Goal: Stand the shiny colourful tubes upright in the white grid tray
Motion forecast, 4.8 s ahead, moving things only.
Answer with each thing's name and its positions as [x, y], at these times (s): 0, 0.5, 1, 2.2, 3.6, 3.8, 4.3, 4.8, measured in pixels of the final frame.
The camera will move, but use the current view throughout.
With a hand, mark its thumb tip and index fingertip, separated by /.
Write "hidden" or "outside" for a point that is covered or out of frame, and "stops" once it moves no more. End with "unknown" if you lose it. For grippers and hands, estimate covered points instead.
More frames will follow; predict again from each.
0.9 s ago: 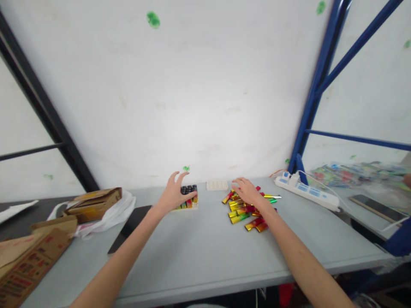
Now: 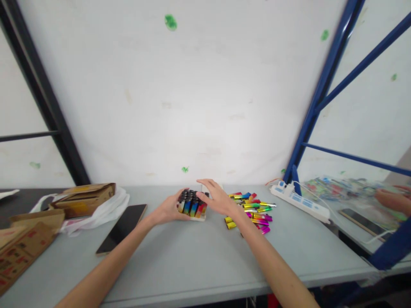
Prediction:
white grid tray: [192, 215] [203, 208] [207, 205] [209, 210] stops
bunch of shiny colourful tubes: [192, 204] [212, 202] [218, 207] [222, 211] stops
left hand: [190, 218]/[190, 190] [206, 202]/[202, 183] [206, 193]/[208, 196] [211, 194]/[211, 194] stops
right hand: [198, 194]/[195, 182] [206, 186]/[206, 187] [214, 186]/[213, 189] [227, 188]/[226, 194] [217, 195]/[218, 199] [220, 196]/[223, 200] [212, 200]/[212, 198] [215, 199]/[214, 199]

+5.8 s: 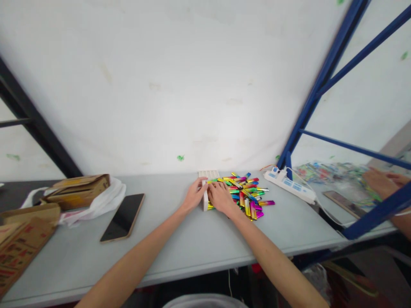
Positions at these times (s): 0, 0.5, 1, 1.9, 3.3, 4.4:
white grid tray: [208, 175] [208, 175] [208, 175] [208, 175] [195, 204] [213, 207]
white grid tray: [205, 196] [204, 195] [200, 195] [185, 182] stops
shiny pink and gold tube: hidden hidden hidden [270, 228] [258, 212] [219, 186]
left hand: [208, 184]/[209, 179] [206, 182]/[207, 178] [203, 181]/[204, 179] [179, 174]/[182, 172] [185, 210]/[185, 213] [206, 216]/[205, 200]
right hand: [209, 191]/[208, 187] [207, 193]/[205, 187] [206, 193]/[205, 190] [216, 182]/[216, 180] [262, 217]/[260, 210] [212, 181]/[217, 191]

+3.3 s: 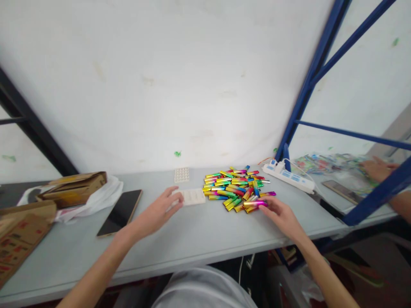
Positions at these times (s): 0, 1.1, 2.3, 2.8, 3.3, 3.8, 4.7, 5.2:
white grid tray: [192, 197] [210, 201] stops
shiny pink and gold tube: [256, 204] [216, 180] [204, 190] [202, 191] stops
left hand: [181, 203]/[182, 206] [204, 210]/[202, 195] [206, 215]/[202, 199] stops
right hand: [260, 207]/[258, 202] [209, 175]/[215, 185] [202, 184]/[210, 191] [202, 189]/[209, 193] [212, 184]/[211, 179] [221, 186]/[220, 183] [217, 172]/[222, 182] unknown

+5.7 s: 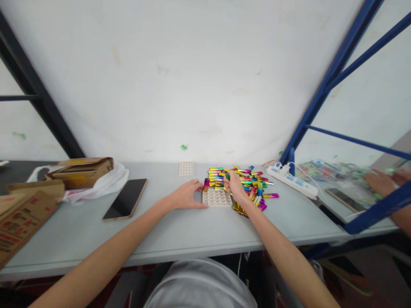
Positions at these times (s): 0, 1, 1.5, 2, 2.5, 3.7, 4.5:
shiny green and gold tube: [227, 179] [218, 184] [208, 187] stops
shiny green and gold tube: hidden hidden hidden hidden [234, 186] [227, 177] [225, 180]
right hand: [224, 168]/[227, 181] [215, 173]/[215, 180] [209, 181]/[211, 183] [211, 182]/[216, 188] [229, 191]/[232, 190] [223, 169]/[224, 179] [218, 175]/[224, 184]

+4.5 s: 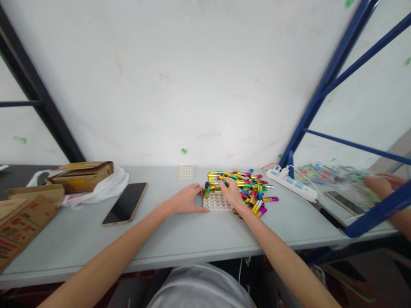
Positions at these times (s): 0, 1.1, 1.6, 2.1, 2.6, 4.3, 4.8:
shiny green and gold tube: [225, 183] [210, 192] stops
shiny blue and gold tube: hidden hidden hidden [224, 187] [222, 178] hidden hidden
right hand: [218, 178]/[224, 187] [205, 194]/[212, 196] [223, 180]/[224, 183] [222, 188]/[222, 187] [225, 180]/[224, 180] unknown

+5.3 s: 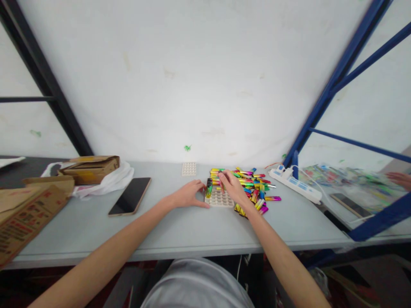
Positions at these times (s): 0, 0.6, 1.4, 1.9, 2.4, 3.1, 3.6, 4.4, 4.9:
shiny blue and gold tube: [222, 182] [211, 190] [206, 191] stops
shiny red and gold tube: hidden hidden [229, 176] [229, 171] [226, 168] hidden hidden [216, 190] [208, 194]
right hand: [215, 177]/[216, 171] [208, 192]/[217, 196] [231, 179]/[231, 179] [230, 170]/[228, 171] [232, 163]/[231, 167] unknown

